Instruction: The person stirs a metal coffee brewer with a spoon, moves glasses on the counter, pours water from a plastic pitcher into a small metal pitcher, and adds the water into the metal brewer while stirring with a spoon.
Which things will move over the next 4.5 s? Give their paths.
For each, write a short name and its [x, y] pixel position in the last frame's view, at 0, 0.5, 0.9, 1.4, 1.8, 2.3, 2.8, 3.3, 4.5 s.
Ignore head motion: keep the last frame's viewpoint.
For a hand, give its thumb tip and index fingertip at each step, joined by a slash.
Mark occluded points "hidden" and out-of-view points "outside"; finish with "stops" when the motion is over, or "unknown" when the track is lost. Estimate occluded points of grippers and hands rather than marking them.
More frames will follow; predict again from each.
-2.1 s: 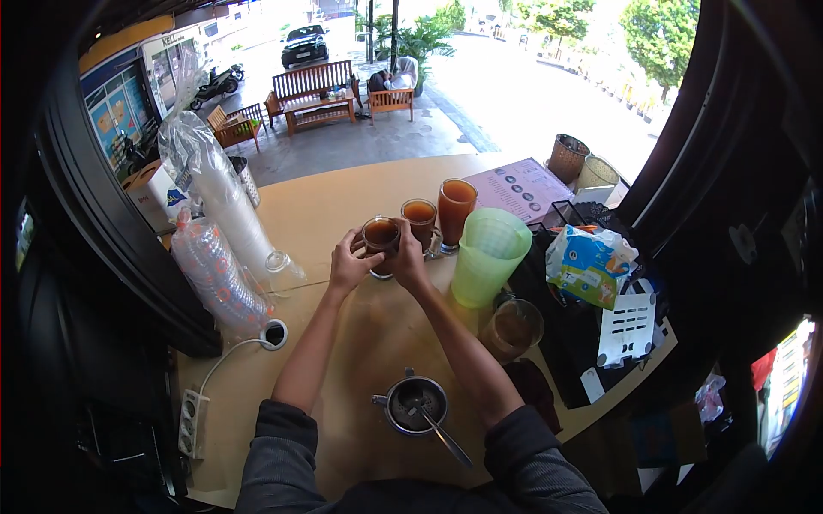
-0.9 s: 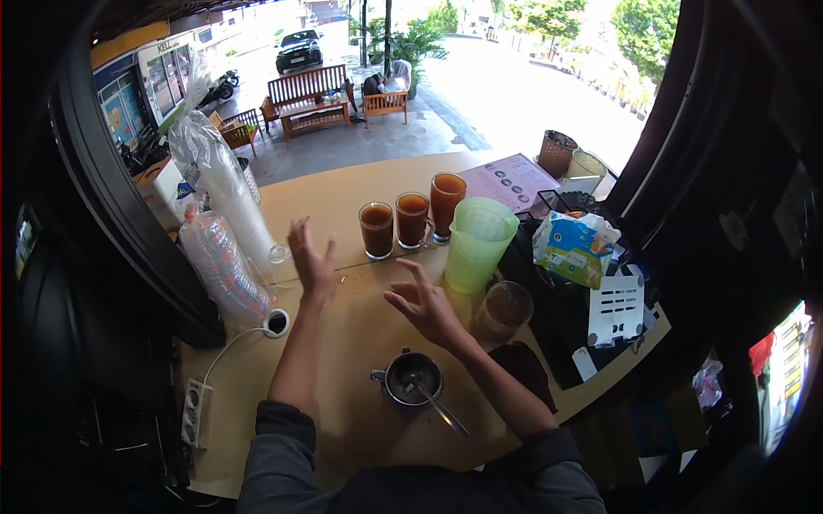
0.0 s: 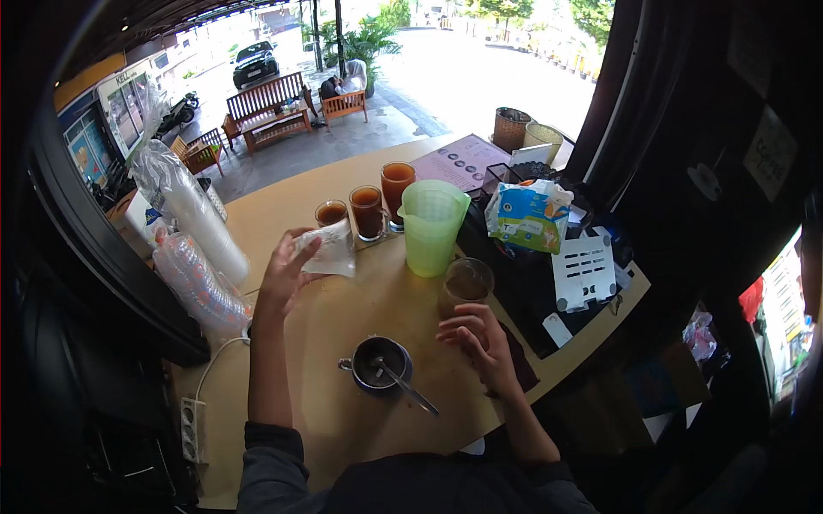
empty clear glass mug: [327, 249] [489, 313] [458, 358] [447, 360] [456, 362] [456, 362] hidden hidden hidden
metal coffee brewer: [379, 364] [379, 364] [379, 364] [385, 360] [404, 357] [404, 354] [463, 348] [456, 352] [455, 350]
metal spoon: [406, 387] [406, 387] [406, 387] [406, 387] [428, 372] [497, 362] [544, 359] [538, 354] [507, 302]
small metal pitcher: hidden hidden hidden hidden hidden hidden [408, 381] [408, 381] [399, 365]
left hand: [317, 240]/[313, 233] [477, 314]/[464, 283] [375, 399]/[404, 319] [391, 395]/[394, 336] [406, 390]/[413, 331] [405, 389]/[411, 326] [464, 377]/[475, 324] [451, 378]/[468, 327] [386, 317]/[399, 336]
right hand: [459, 329]/[458, 310] [485, 329]/[536, 275] [441, 385]/[472, 320] [432, 384]/[457, 329] [431, 393]/[434, 381] [548, 375]/[530, 368] [582, 373]/[568, 369] [578, 367]/[562, 362] [525, 300]/[518, 303]

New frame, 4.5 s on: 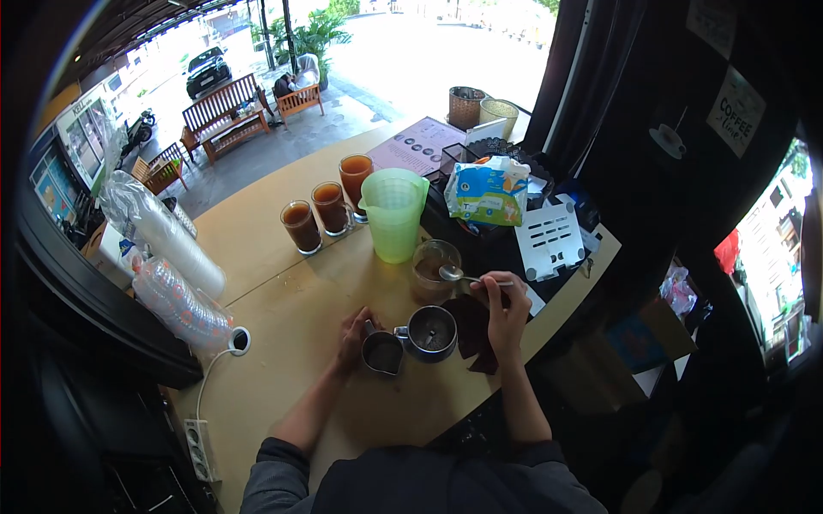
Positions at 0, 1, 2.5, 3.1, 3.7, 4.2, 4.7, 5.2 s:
metal spoon: [475, 279] [458, 257] [453, 260] [466, 273] [464, 322] stops
right hand: [491, 275]/[485, 279] [458, 254]/[459, 259] [461, 257]/[459, 260] [487, 273]/[478, 277] [489, 322]/[483, 322] [467, 340]/[467, 333] [468, 337]/[467, 331] [472, 328]/[466, 324]

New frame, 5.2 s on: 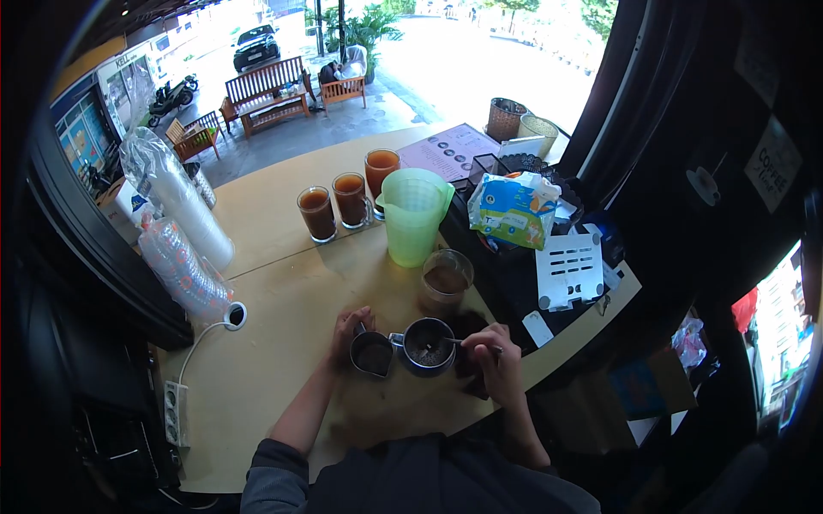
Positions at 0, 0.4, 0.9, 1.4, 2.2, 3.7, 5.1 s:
small metal pitcher: [372, 353] [368, 343] [363, 329] stops
green plastic pitcher: [415, 216] [415, 216] [408, 216] [386, 241] [373, 261] [365, 252] [356, 245]
left hand: [365, 307]/[362, 331] [351, 303]/[344, 328] [335, 296]/[335, 322] [337, 297]/[337, 321] [340, 296]/[340, 318] stops
right hand: [470, 350]/[465, 345] [479, 222]/[461, 216] [421, 172]/[415, 176] [396, 195]/[388, 200] [371, 256]/[370, 239] [356, 281]/[356, 257] [359, 292]/[356, 266]

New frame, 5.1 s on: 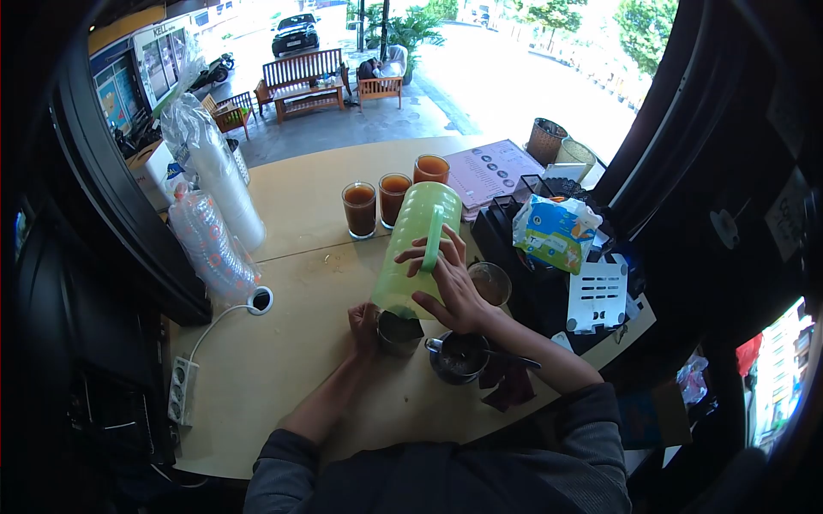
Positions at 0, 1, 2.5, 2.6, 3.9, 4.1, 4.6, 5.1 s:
small metal pitcher: [399, 332] [398, 329] [396, 328] [395, 328] [423, 302] [433, 306] [432, 304] [418, 302]
green plastic pitcher: [417, 249] [455, 228] [461, 232] stops
left hand: [372, 297]/[376, 318] [373, 293]/[370, 320] [379, 294]/[373, 318] [380, 295]/[374, 318] [411, 261]/[398, 282] [426, 265]/[412, 286] [421, 265]/[410, 285] [405, 264]/[397, 279]
right hand: [412, 295]/[412, 270] [488, 185]/[471, 195] [551, 366]/[536, 365] [551, 364]/[535, 364] [558, 357]/[540, 362] [557, 358]/[539, 361] [554, 358]/[537, 359] [523, 368]/[504, 362]

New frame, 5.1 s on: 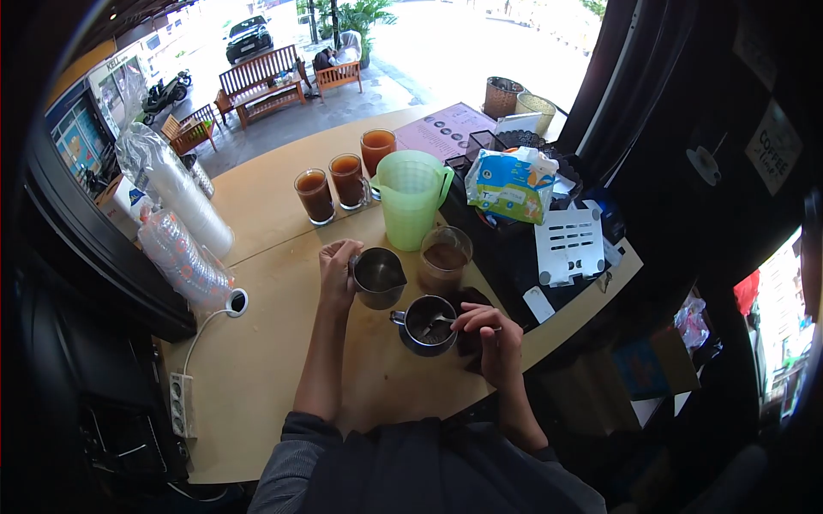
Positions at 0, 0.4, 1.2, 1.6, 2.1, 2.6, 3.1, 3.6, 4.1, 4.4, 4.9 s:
left hand: [357, 240]/[350, 256] [365, 243]/[350, 267] [366, 244]/[354, 264] [368, 253]/[363, 265] [366, 258]/[362, 270] [368, 261]/[359, 274] [367, 259]/[361, 270] [435, 354]/[444, 288] [448, 351]/[419, 297] [446, 346]/[411, 298] [441, 345]/[404, 301]
right hand: [480, 329]/[464, 326] [480, 320]/[466, 318] [488, 324]/[470, 323] [486, 329]/[469, 330] [445, 357]/[451, 344] [464, 350]/[455, 336] [488, 350]/[475, 334] [482, 315]/[476, 319] [464, 376]/[467, 352] [427, 371]/[444, 351] [454, 357]/[451, 339]

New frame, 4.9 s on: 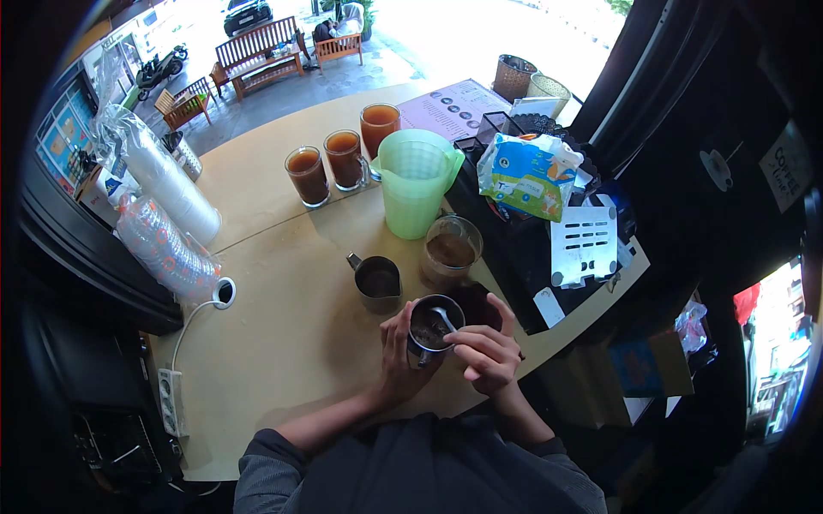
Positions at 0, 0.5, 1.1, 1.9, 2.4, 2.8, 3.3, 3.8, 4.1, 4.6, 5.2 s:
metal spoon: [451, 328] [450, 330] [452, 345] [456, 336] [460, 332] [453, 325] [502, 262] [469, 240] [466, 233] [464, 240] [498, 292]
right hand: [464, 378]/[459, 351] [473, 375]/[465, 347] [502, 382]/[473, 358] [486, 382]/[464, 357] [517, 355]/[480, 341] [501, 358]/[474, 338] [534, 266]/[522, 265] [476, 229]/[475, 236] [468, 223]/[470, 229] [475, 235]/[474, 239] [549, 294]/[533, 298]

